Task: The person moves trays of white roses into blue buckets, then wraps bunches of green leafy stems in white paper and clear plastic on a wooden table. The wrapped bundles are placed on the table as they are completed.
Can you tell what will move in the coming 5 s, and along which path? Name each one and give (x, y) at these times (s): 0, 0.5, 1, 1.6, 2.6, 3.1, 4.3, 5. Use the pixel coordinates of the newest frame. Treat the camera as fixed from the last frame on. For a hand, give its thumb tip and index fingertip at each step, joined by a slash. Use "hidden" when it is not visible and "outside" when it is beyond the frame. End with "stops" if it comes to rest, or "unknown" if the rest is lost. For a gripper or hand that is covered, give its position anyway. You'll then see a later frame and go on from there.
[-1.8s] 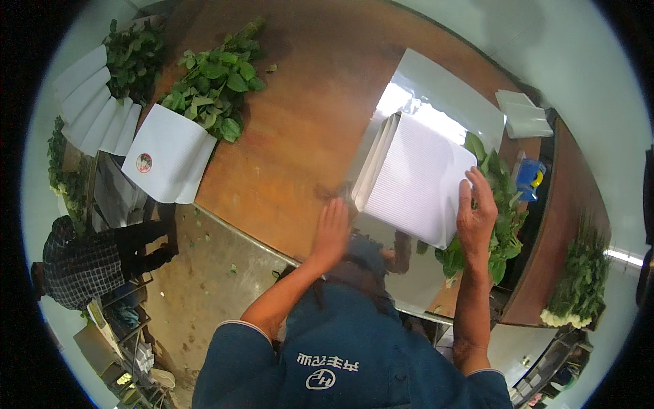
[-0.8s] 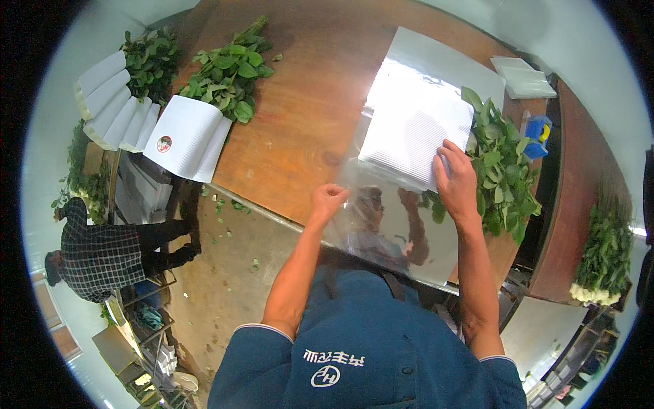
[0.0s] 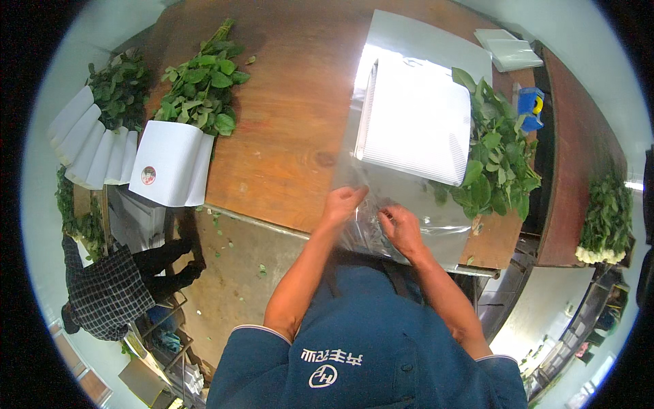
leafy rose bunch in white corrugated paper: (441, 131) (441, 131) (441, 131) (441, 131) (443, 126) (427, 128) (439, 132) (437, 129)
clear plastic wrapping sheet: (399, 199) (392, 197) (392, 201) (400, 192) (415, 169) (439, 164) (417, 156) (413, 143)
left hand: (365, 187)/(359, 200) (358, 202)/(356, 212) (350, 197)/(349, 215) (348, 190)/(358, 199) (428, 182)/(430, 163) (414, 179)/(424, 149) (417, 180)/(430, 150) (426, 194)/(427, 174)
right hand: (380, 220)/(383, 209) (377, 228)/(378, 223) (375, 231)/(377, 227) (382, 215)/(382, 211) (468, 151)/(469, 149) (483, 158)/(483, 156) (531, 125)/(527, 124) (440, 114)/(456, 117)

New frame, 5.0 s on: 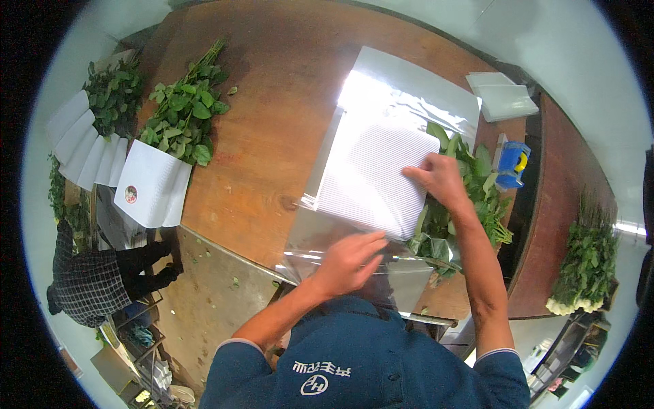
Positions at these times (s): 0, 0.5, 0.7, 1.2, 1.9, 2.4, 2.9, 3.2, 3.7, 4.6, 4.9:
leafy rose bunch in white corrugated paper: (404, 184) (399, 182) (402, 183) (405, 183) (416, 190) (416, 191) (412, 194) (414, 192) (415, 196) (410, 192) (416, 188)
clear plastic wrapping sheet: (373, 199) (369, 185) (371, 177) (391, 134) (403, 150) (405, 172) (406, 178) (409, 181) stops
left hand: (375, 255)/(379, 236) (311, 196)/(310, 198) (325, 168)/(325, 165) (382, 88)/(380, 88) (343, 133)/(350, 126) (377, 175)/(384, 167) (368, 177)/(376, 173) (369, 178)/(374, 174) (381, 207)/(392, 170) (376, 209)/(385, 179) (372, 206)/(382, 176)
right hand: (405, 173)/(423, 176) (407, 165)/(418, 143) (408, 167)/(419, 145) (406, 169)/(417, 148) (432, 153)/(432, 145) (402, 195)/(405, 190) (454, 116)/(458, 109) (407, 193)/(409, 174) (401, 206)/(402, 200) (419, 204)/(421, 170) (467, 225)/(468, 215)

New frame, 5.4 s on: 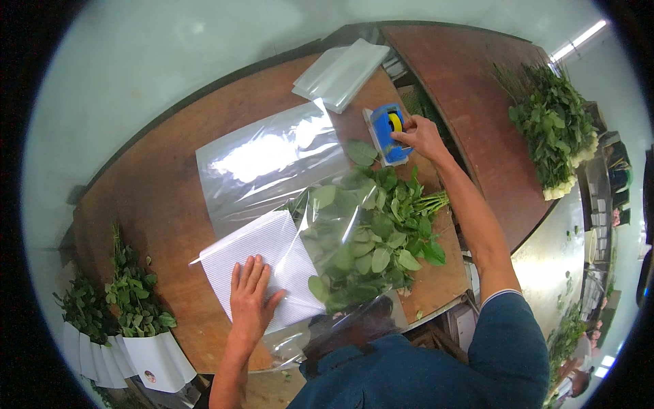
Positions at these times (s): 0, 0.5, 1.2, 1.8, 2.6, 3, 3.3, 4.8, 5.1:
leafy rose bunch in white corrugated paper: (301, 256) (303, 258) (297, 268) (299, 271) (305, 260) (307, 259) (306, 258) (301, 280) (304, 280)
clear plastic wrapping sheet: (298, 251) (300, 252) (297, 260) (299, 267) (300, 256) (300, 256) (299, 256) (295, 269) (296, 268)
left hand: (279, 295)/(267, 267) (278, 292)/(267, 266) (287, 287)/(275, 263) (287, 290)/(285, 265) (273, 313)/(258, 279) (272, 312)/(258, 280) (271, 312)/(256, 281) (261, 301)/(253, 277) (262, 304)/(246, 282)
right hand: (392, 134)/(402, 127) (412, 171)/(412, 170) (285, 268)/(290, 277) (297, 287)/(303, 286) (404, 128)/(408, 130) (404, 143)/(408, 137) (410, 178)/(412, 181) (261, 295)/(272, 295) (320, 293)/(331, 286)

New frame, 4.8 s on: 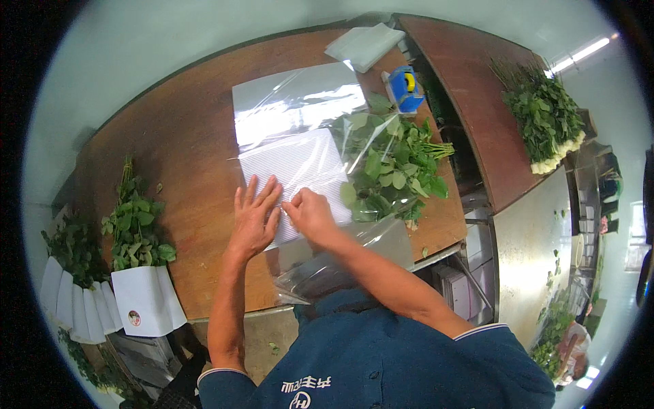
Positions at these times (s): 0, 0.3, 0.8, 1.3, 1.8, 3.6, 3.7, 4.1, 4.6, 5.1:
clear plastic wrapping sheet: (322, 179) (323, 176) (335, 172) (319, 175) (315, 178) stops
left hand: (283, 211)/(281, 185) (285, 211)/(274, 186) (392, 206)/(392, 198) (370, 177)/(366, 169) (367, 184)/(368, 175) (361, 175)/(361, 165) (361, 176)/(361, 165) (362, 173)/(363, 165) (365, 170)/(365, 160) (364, 168)/(367, 154)
right hand: (285, 203)/(295, 206) (344, 199)/(353, 198) (399, 147)/(394, 138) (373, 168)/(373, 167) (366, 119)/(368, 111) (403, 93)/(414, 86) (405, 91)/(416, 82) (418, 123)/(418, 127) (361, 153)/(363, 162) (366, 166)/(366, 176)

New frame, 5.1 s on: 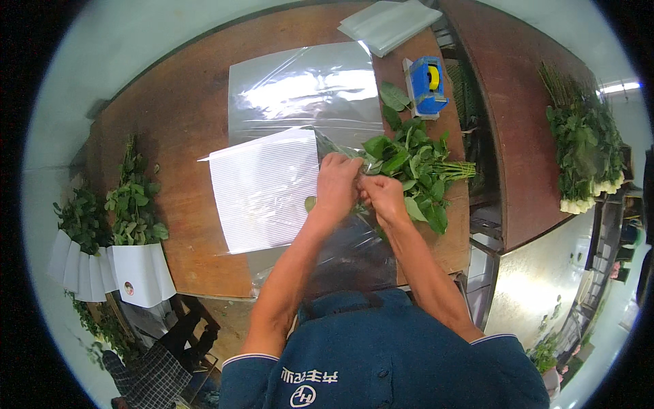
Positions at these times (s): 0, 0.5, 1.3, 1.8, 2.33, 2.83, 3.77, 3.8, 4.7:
leafy rose bunch in white corrugated paper: (311, 186) (310, 186) (308, 184) (308, 184) (309, 183) (311, 185) (313, 180) (313, 177) (208, 216)
clear plastic wrapping sheet: (291, 187) (291, 188) (292, 186) (292, 186) (310, 185) (312, 188) (296, 181) (297, 178) (211, 257)
strip of clear tape: hidden hidden (444, 127) (439, 151) (357, 121) (371, 140) hidden hidden hidden
left hand: (357, 179)/(361, 164) (354, 188)/(360, 163) (381, 169)/(374, 139) (433, 114)/(427, 113) (340, 137)/(330, 133) (341, 164)/(344, 154) (367, 199)/(371, 155) (368, 199)/(372, 156) (189, 213)/(162, 187)
right hand: (361, 176)/(360, 186) (355, 198)/(358, 221) (452, 140)/(454, 139) (447, 191)/(450, 190) (383, 113)/(384, 111) (390, 128)/(391, 125) (360, 201)/(358, 206) (359, 201)/(358, 207) (276, 216)/(266, 214)

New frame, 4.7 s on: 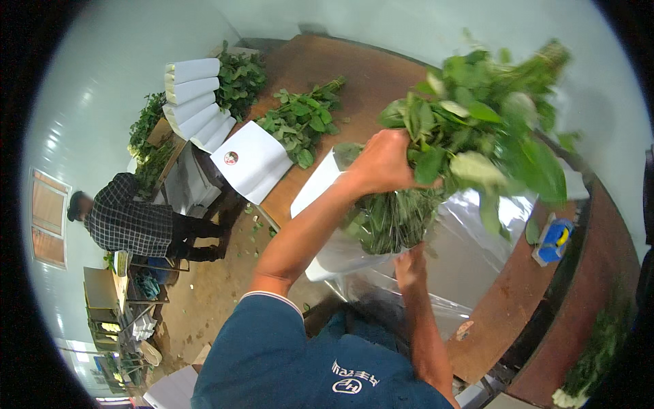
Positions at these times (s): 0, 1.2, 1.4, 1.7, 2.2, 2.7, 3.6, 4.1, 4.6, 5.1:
leafy rose bunch in white corrugated paper: (393, 194) (319, 175) stops
leafy rose bunch in white paper with red sticker: (268, 146) (277, 157) (270, 148) (272, 125) (379, 164) (448, 278) (469, 241) (466, 241) (464, 234) (464, 229)
clear plastic wrapping sheet: (373, 220) (312, 181) stops
clear plastic wrapping sheet: (465, 261) (465, 261) (465, 261) (465, 261) (465, 261) (465, 261) (465, 261) (465, 261) (424, 287) (416, 277)
left hand: (433, 183)/(420, 148) (257, 202)/(253, 199) (237, 178)/(233, 178) (235, 153)/(229, 155) (285, 234)/(280, 199) (387, 240)/(390, 239) (427, 260)/(431, 262) (427, 258)/(432, 257) (383, 260)/(385, 241) (380, 246)/(374, 246)
right hand: (421, 240)/(407, 233) (349, 178)/(342, 182) (325, 172)/(319, 179) (282, 131)/(273, 141) (393, 222)/(390, 206) (439, 317)/(436, 310) (481, 201)/(487, 196) (479, 203)/(486, 197) (472, 213)/(485, 205) (460, 227)/(470, 216)

